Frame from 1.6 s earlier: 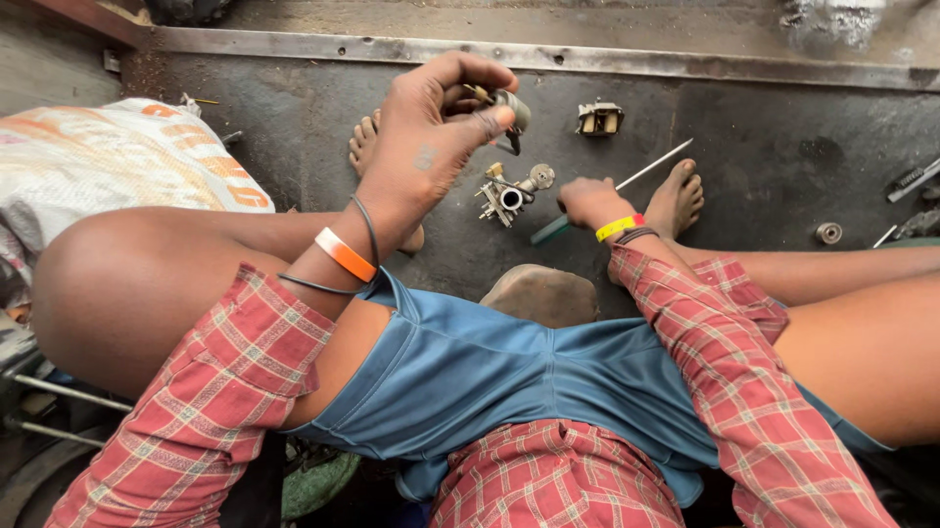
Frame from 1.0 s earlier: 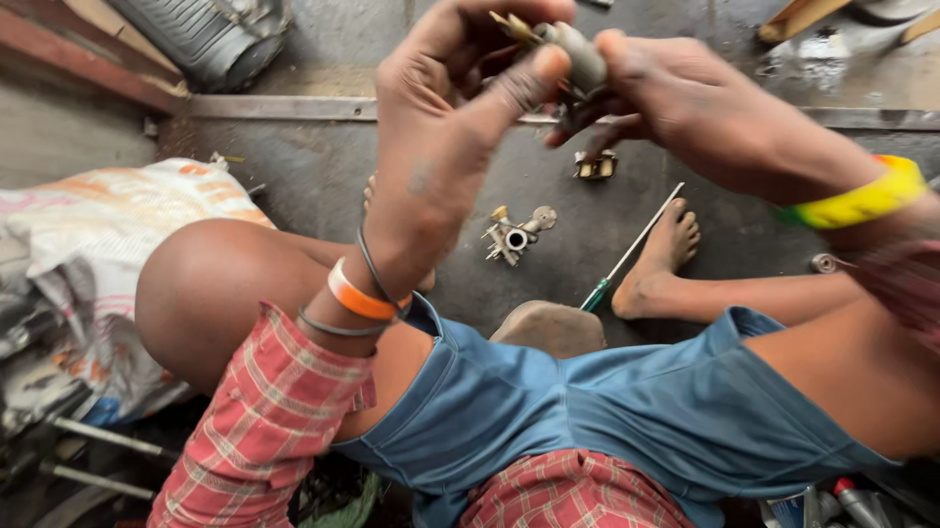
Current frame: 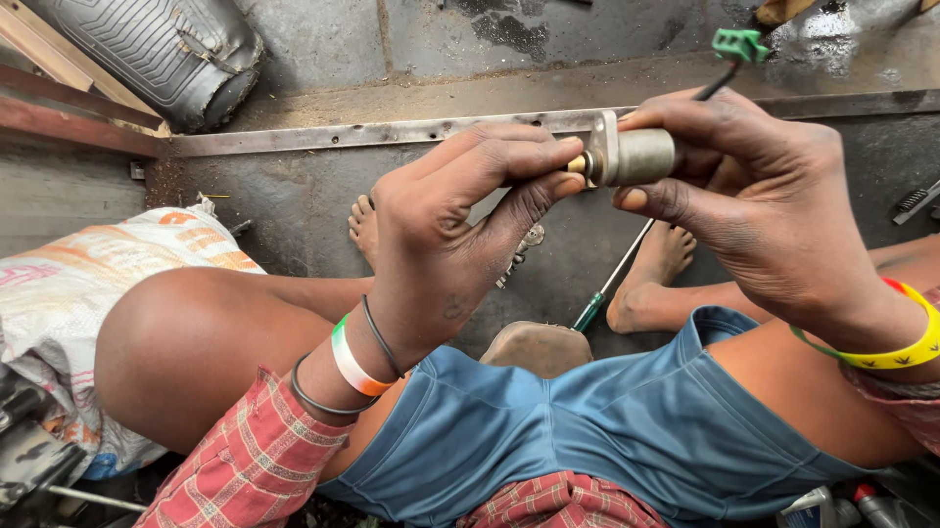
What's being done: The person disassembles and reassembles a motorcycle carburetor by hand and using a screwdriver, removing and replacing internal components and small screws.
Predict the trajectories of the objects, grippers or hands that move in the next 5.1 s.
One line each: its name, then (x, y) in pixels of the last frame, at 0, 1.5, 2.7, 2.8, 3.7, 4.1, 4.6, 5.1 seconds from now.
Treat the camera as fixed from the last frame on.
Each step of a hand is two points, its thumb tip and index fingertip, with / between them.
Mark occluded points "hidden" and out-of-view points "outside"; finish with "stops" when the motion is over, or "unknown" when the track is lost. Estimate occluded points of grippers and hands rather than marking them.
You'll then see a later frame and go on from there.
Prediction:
metal carburetor body: (514, 258) (502, 266) (510, 133) (509, 142) (582, 198) (656, 235) (667, 220) (632, 213)
choke solenoid with green connector: (634, 155) (649, 126) (687, 140) (689, 133) (666, 129) (672, 123) (750, 85) (679, 111)
left hand: (571, 186)/(568, 149) (501, 280)/(493, 239) (440, 137)/(538, 153) (443, 139)/(545, 160) (583, 283)/(539, 148) (629, 329)/(610, 187) (646, 311)/(580, 145) (606, 294)/(576, 138)
right hand: (632, 196)/(622, 129) (663, 107)/(637, 117) (723, 107)/(676, 116) (731, 105)/(675, 116) (681, 127)/(663, 95) (719, 83)/(662, 99) (828, 33)/(750, 67) (706, 83)/(679, 79)

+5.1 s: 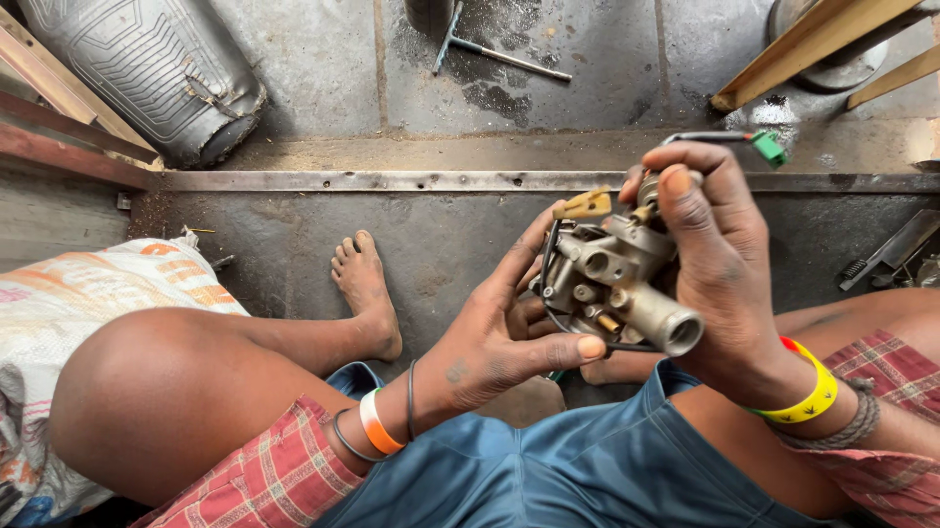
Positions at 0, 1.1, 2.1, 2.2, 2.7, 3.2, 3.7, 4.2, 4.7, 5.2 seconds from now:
metal carburetor body: (614, 276) (536, 224) (578, 205) (604, 219) (674, 233) (599, 265) (472, 216) (462, 260) (475, 267) (478, 259)
choke solenoid with green connector: (656, 191) (671, 184) (654, 137) (667, 132) (730, 60) (702, 109) (664, 238) (585, 326) (565, 343) (548, 323)
left hand: (590, 354)/(564, 202) (542, 278)/(518, 188) (569, 279)/(535, 252) (584, 294)/(551, 266) (598, 339)/(606, 307) (576, 222)/(579, 202) (383, 159)/(462, 162) (404, 206)/(455, 204) (405, 215)/(463, 213) (421, 213)/(468, 197)
right hand: (680, 171)/(657, 161) (677, 226)/(648, 131) (670, 147)/(649, 127) (694, 130)/(662, 115) (757, 71)/(713, 94) (709, 143)/(709, 107) (687, 278)/(702, 209) (608, 362)/(597, 289) (568, 383)/(563, 317) (541, 366)/(538, 304)

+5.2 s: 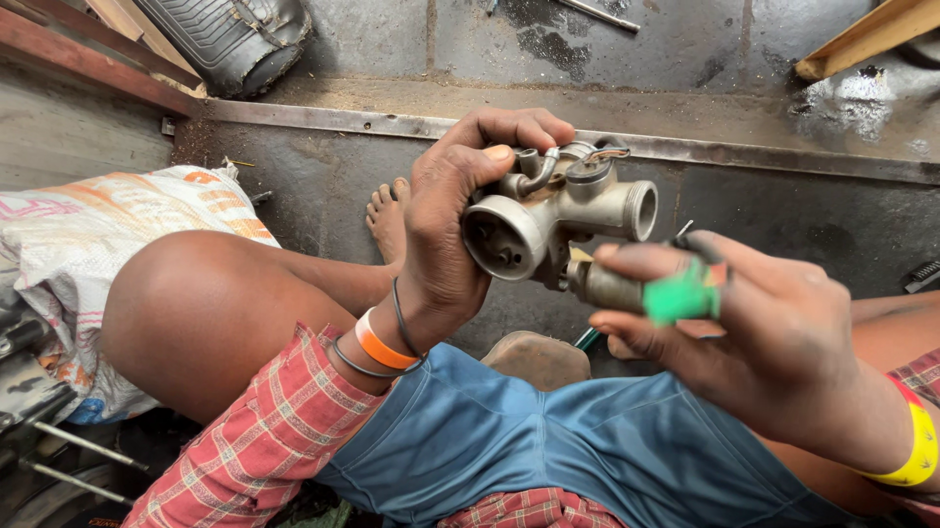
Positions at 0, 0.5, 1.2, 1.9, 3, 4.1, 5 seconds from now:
metal carburetor body: (546, 213) (555, 184) (541, 191) (528, 210) (598, 212) (561, 212) (171, 149)
choke solenoid with green connector: (614, 286) (628, 226) (604, 238) (574, 298) (645, 300) (630, 283) hidden
left hand: (493, 157)/(543, 145) (495, 124)/(536, 125) (524, 117)/(539, 146) (470, 114)/(503, 62) (527, 161)/(578, 130) (487, 133)/(545, 112) (269, 23)/(353, 27)
right hand: (599, 330)/(608, 264) (632, 264)/(628, 189) (602, 272)/(606, 212) (622, 356)/(679, 283) (592, 296)/(706, 201) (565, 275)/(620, 178) (664, 179)/(664, 177)

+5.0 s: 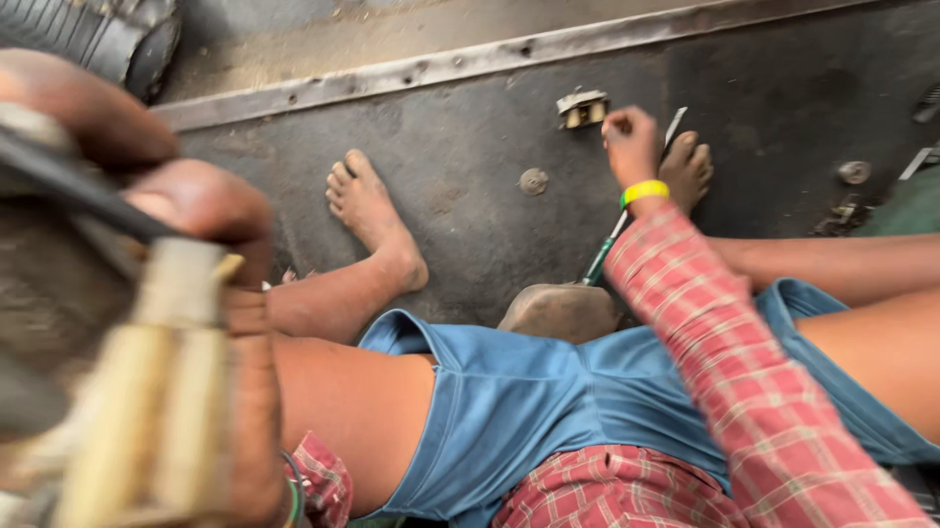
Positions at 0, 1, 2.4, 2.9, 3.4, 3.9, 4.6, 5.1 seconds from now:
metal carburetor body: (59, 323) (182, 255) (224, 167) (303, 215) (366, 262) (409, 260) (470, 281) (479, 291)
choke solenoid with green connector: hidden hidden (288, 278) (435, 321) (447, 331) (485, 320) (534, 358) (543, 372)
small brass screw: hidden hidden hidden (619, 74) (657, 45) (649, 116) (628, 245) (585, 209)
left hand: (116, 145)/(215, 113) (135, 151)/(231, 137) (126, 200)/(232, 190) (143, 154)/(263, 149) (149, 169)/(298, 159) (231, 178)/(358, 157) (378, 230)/(469, 197) (390, 277)/(453, 170)
right hand: (603, 122)/(602, 120) (579, 122)/(582, 110) (583, 128)/(588, 127) (617, 82)/(617, 81) (658, 77)/(668, 21) (661, 137)/(661, 109) (661, 252)/(669, 227) (610, 230)/(596, 215)

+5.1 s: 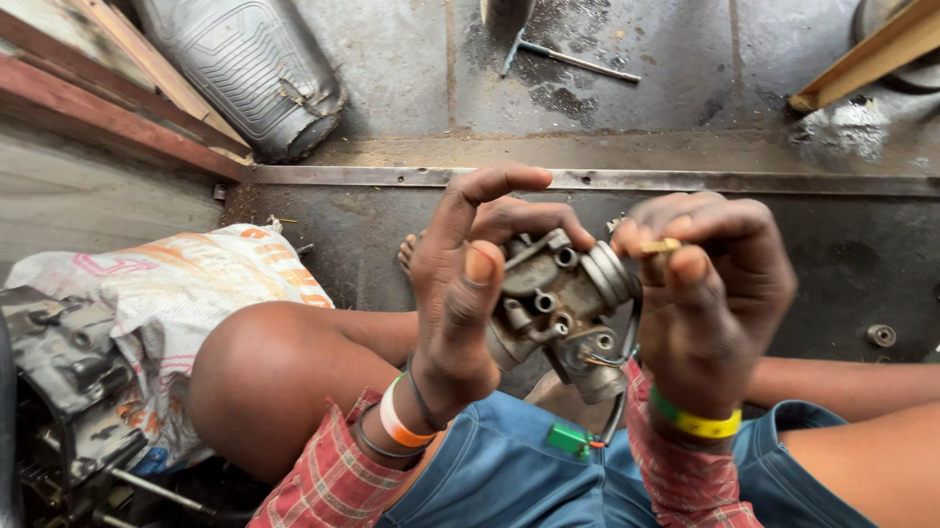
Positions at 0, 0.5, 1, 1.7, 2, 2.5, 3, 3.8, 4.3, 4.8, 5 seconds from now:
metal carburetor body: (551, 290) (544, 296) (531, 283) (531, 278) (539, 283) (534, 278) (535, 280) (528, 283) (496, 277) (482, 282) (478, 259)
choke solenoid with green connector: (599, 378) (574, 356) (560, 338) hidden hidden hidden hidden hidden hidden (521, 341) (517, 334)
small brass screw: (658, 246) (661, 262) (601, 262) (581, 255) (584, 255) (579, 256) (575, 257) hidden hidden hidden hidden
left hand: (484, 246)/(544, 188) (537, 349)/(561, 227) (546, 311)/(526, 187) (585, 325)/(532, 213) (600, 334)/(544, 222) (591, 343)/(540, 227) (592, 322)/(531, 226) (583, 342)/(531, 241) (553, 327)/(503, 230) (443, 249)/(460, 193) (467, 228)/(471, 185)
right hand: (681, 266)/(667, 256) (683, 273)/(679, 256) (614, 264)/(644, 260) (579, 263)/(602, 251) (582, 268)/(603, 245) (560, 279)/(596, 263) (570, 268)/(595, 249) (550, 282)/(587, 260) (543, 265)/(560, 244) (570, 247)/(585, 223) (596, 264)/(561, 218)

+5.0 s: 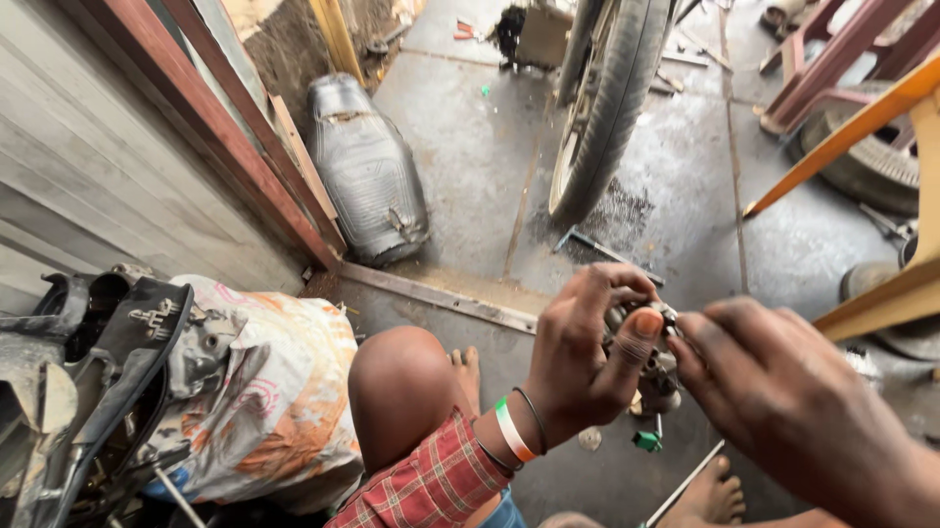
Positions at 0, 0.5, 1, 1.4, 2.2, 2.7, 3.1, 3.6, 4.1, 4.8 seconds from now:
metal carburetor body: (643, 337) (659, 366) (699, 369) (694, 372) (698, 378) (683, 391) stops
choke solenoid with green connector: (661, 396) (661, 417) hidden hidden hidden (734, 434) (727, 435) hidden hidden hidden
left hand: (656, 313)/(641, 291) (681, 335)/(666, 319) (699, 336)/(690, 331) (671, 319)/(670, 318) (687, 315)/(718, 324) (670, 333)/(693, 343) (674, 332)/(688, 341) (682, 332)/(692, 339) (674, 324)/(681, 332) (678, 332)/(682, 341)
right hand: (703, 374)/(685, 333) (685, 371)/(693, 348) (692, 374)/(724, 377) (677, 404)/(709, 337) (684, 442)/(736, 317) (737, 389)/(743, 339) (724, 386)/(732, 359) (718, 376)/(731, 360) (710, 385)/(719, 357) (711, 385)/(727, 363)

